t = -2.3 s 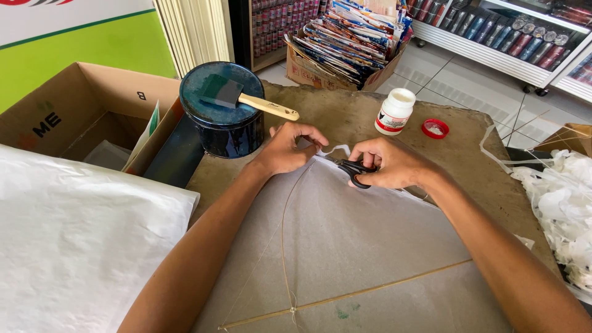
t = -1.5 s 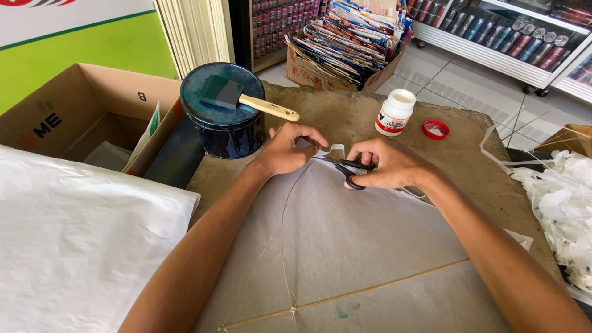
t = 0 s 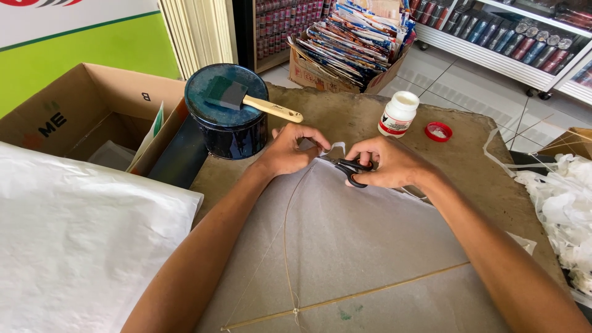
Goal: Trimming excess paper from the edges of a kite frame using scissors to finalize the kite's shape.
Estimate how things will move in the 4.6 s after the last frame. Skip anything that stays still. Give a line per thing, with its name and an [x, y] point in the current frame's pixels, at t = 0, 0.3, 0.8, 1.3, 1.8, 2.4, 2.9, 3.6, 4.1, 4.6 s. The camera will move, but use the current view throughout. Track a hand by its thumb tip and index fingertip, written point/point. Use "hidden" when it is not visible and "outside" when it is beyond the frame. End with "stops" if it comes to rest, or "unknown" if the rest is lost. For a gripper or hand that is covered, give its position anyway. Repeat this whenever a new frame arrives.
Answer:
black-handled scissors: [345, 166] [343, 165] [351, 166] [381, 175] [414, 177] [423, 185] [417, 181] [378, 186] [375, 184] [371, 182]
white paper kite with bamboo frame: [344, 265] [344, 265] [346, 264] [351, 269] [357, 273] [370, 282] [391, 298] stops
thin white paper strip: [338, 145] [338, 144] [339, 147] [350, 152] [355, 153] [358, 154] [357, 157] [372, 164] [359, 160] [359, 159]
left hand: [321, 148]/[332, 147] [321, 149]/[333, 146] [318, 152]/[329, 142] [320, 156]/[331, 149] [327, 153]/[338, 145] [333, 161]/[345, 154] [338, 167]/[346, 159] [327, 165]/[333, 160] [326, 165]/[328, 160] [328, 167]/[335, 160]
right hand: [351, 188]/[346, 170] [351, 186]/[344, 170] [357, 188]/[352, 172] [393, 198]/[386, 176] [426, 199]/[410, 172] [433, 209]/[420, 178] [423, 205]/[416, 173] [387, 208]/[380, 188] [386, 207]/[377, 182] [379, 204]/[372, 183]

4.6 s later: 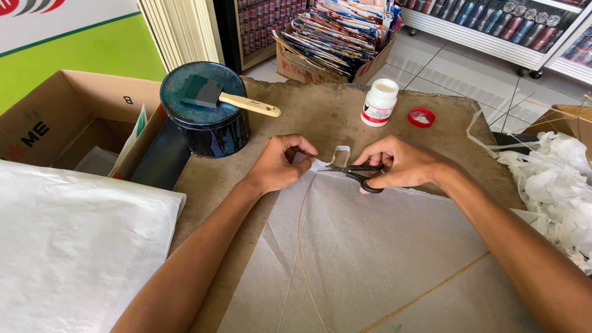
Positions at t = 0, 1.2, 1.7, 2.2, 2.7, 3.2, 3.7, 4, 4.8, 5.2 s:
black-handled scissors: [353, 172] [347, 170] [344, 170] [345, 170] [340, 171] [337, 170] [335, 170] [336, 170] [329, 169] [327, 168]
thin white paper strip: [340, 149] [342, 148] [339, 146] [339, 145] [340, 145] [339, 144] [338, 145] [337, 145] [329, 148] [326, 150]
right hand: [362, 193]/[356, 172] [356, 187]/[346, 170] [353, 190]/[344, 171] [353, 185]/[342, 168] [349, 188]/[338, 169] [344, 190]/[335, 172] [342, 189]/[334, 173] [342, 186]/[334, 172] [336, 188]/[329, 172] [333, 187]/[326, 171]

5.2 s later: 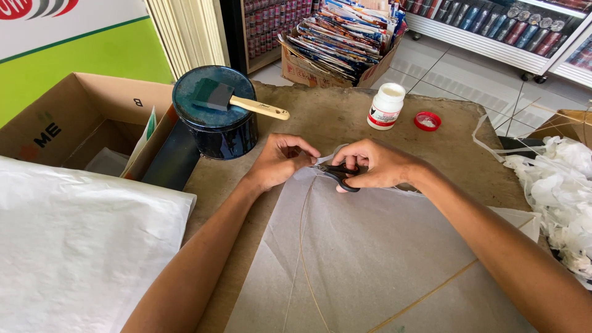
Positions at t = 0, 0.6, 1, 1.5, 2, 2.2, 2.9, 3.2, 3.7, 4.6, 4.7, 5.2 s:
black-handled scissors: [334, 171] [334, 171] [331, 172] [334, 173] [332, 174] [332, 173] [331, 172] [332, 172] [330, 170] [361, 172] [382, 169] [425, 172]
thin white paper strip: [333, 153] [331, 154] [326, 156] [325, 156] [331, 149] [331, 147] [328, 148] [329, 148] [327, 150] [334, 143] [340, 153] [375, 170]
left hand: [318, 160]/[321, 154] [316, 159]/[319, 149] [318, 158]/[320, 149] [317, 158]/[319, 147] [316, 156]/[316, 145] [316, 155]/[317, 144] [317, 155]/[318, 145] [317, 156]/[318, 144] [319, 155]/[318, 144] [311, 147]/[322, 138] [315, 149]/[328, 141] [357, 159]/[361, 157]
right hand: [340, 189]/[333, 173] [340, 189]/[334, 174] [334, 190]/[330, 175] [337, 187]/[331, 176] [337, 188]/[331, 177] [337, 188]/[331, 177] [334, 186]/[328, 175] [335, 186]/[329, 175] [332, 186]/[328, 175] [370, 193]/[361, 173] [391, 189]/[379, 171] [426, 191]/[427, 166]

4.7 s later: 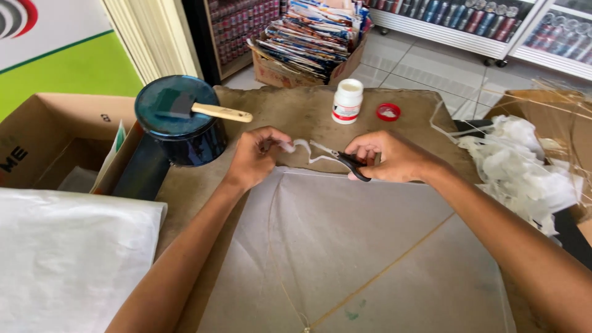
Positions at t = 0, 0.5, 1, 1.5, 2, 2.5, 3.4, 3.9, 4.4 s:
black-handled scissors: [345, 159] [387, 158] [396, 154] [433, 128] [462, 121] [517, 118] [551, 101] [542, 109] [559, 99]
thin white paper strip: [306, 148] [342, 161] [359, 167] [403, 164] [447, 163] [481, 161] hidden hidden hidden
left hand: [283, 146]/[294, 138] [324, 152]/[328, 150] [345, 161]/[349, 161] [420, 137]/[416, 125] [448, 152]/[452, 134] [474, 162]/[472, 158] [516, 114]/[521, 115] [522, 117]/[524, 105] [519, 118]/[527, 105]
right hand: [355, 177]/[343, 162] [390, 176]/[388, 154] [399, 171]/[397, 146] [412, 146]/[425, 120] [463, 145]/[467, 122] [528, 143]/[525, 119] [556, 123]/[556, 110] [534, 133]/[543, 113] [537, 116]/[552, 105]

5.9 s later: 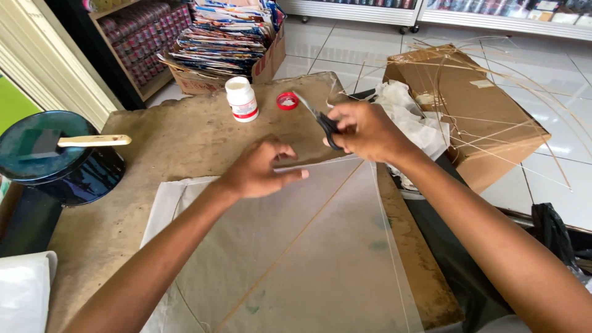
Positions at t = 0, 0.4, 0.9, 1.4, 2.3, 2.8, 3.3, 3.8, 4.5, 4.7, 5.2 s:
black-handled scissors: [324, 122] [325, 129] [311, 146] [282, 158] [261, 166] [249, 155] [258, 148] [293, 128] [303, 122] [306, 121] [298, 130]
white paper kite with bamboo frame: [264, 274] [263, 276] [265, 263] [261, 265] [263, 256] [256, 257] [241, 266] [241, 260] stops
left hand: [301, 176]/[294, 161] [327, 212]/[305, 200] [316, 202]/[302, 198] [223, 189]/[215, 189] [182, 188]/[191, 185] [212, 168]/[218, 167] [231, 165]/[240, 164] [272, 160]/[280, 161] [305, 166]/[312, 173] [302, 165]/[309, 168] [206, 173]/[198, 175]
right hand: [329, 143]/[326, 120] [332, 148]/[327, 125] [320, 160]/[313, 140] [293, 174]/[285, 152] [276, 180]/[265, 161] [256, 174]/[256, 155] [265, 165]/[264, 148] [301, 144]/[297, 123] [310, 141]/[307, 119] [312, 140]/[310, 117] [302, 146]/[299, 125]

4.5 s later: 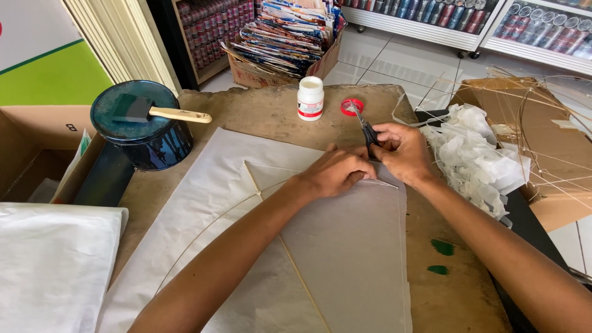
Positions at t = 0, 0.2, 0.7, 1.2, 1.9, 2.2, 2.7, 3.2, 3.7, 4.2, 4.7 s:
black-handled scissors: [367, 130] [371, 129] [361, 137] [339, 159] [341, 157] [343, 157] [343, 161] [346, 159] stops
left hand: [365, 174]/[372, 182] [364, 172]/[370, 177] [266, 163]/[258, 163] [281, 171]/[268, 178] [298, 169]/[282, 175] [303, 171]/[287, 175] [297, 170]/[284, 177] [279, 187]/[284, 187] [276, 181]/[286, 181] [278, 182]/[288, 183] [287, 179]/[297, 183]
right hand: [371, 150]/[372, 127] [372, 149]/[375, 127] [362, 154]/[363, 132] [348, 174]/[340, 153] [350, 175]/[341, 156] [349, 174]/[340, 156] [352, 177]/[343, 157] [356, 176]/[348, 159] [360, 175]/[350, 158] [360, 177]/[351, 161] [359, 173]/[351, 154]

